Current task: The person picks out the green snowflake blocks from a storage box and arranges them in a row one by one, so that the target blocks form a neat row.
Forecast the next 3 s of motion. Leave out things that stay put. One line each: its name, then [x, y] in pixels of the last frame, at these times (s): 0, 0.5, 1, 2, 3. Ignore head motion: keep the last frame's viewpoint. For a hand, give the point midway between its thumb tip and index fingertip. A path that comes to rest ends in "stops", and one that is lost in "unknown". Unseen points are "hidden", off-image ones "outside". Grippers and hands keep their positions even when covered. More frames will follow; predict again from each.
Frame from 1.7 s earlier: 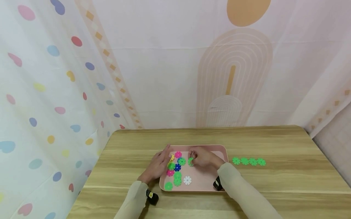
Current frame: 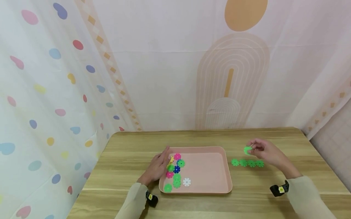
green snowflake block: [247, 150] [268, 155] [268, 161] [267, 161] hidden
right hand: [238, 148] [258, 153] [258, 159] [259, 159] [231, 144]

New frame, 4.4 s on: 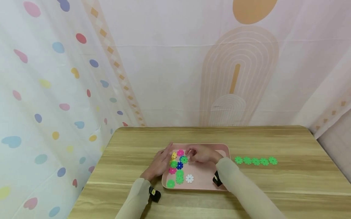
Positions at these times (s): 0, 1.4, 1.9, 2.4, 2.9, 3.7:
green snowflake block: [184, 159] [186, 159] [186, 159] [187, 160] [194, 157] [216, 149]
right hand: [179, 157] [176, 160] [177, 159] [179, 158] [185, 154] [207, 148]

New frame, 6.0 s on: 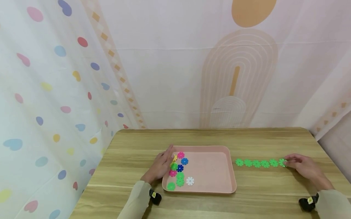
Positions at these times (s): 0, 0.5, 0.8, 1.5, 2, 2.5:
right hand: [274, 158] [273, 159] [273, 160] [273, 160] [264, 152] [230, 147]

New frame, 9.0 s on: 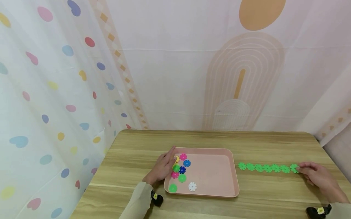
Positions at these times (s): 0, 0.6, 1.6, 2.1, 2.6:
right hand: [287, 166] [288, 166] [287, 166] [273, 156] [242, 153]

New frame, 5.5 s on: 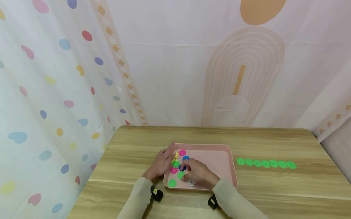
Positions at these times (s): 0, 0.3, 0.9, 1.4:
right hand: [174, 174] [173, 174] [174, 175] [181, 170]

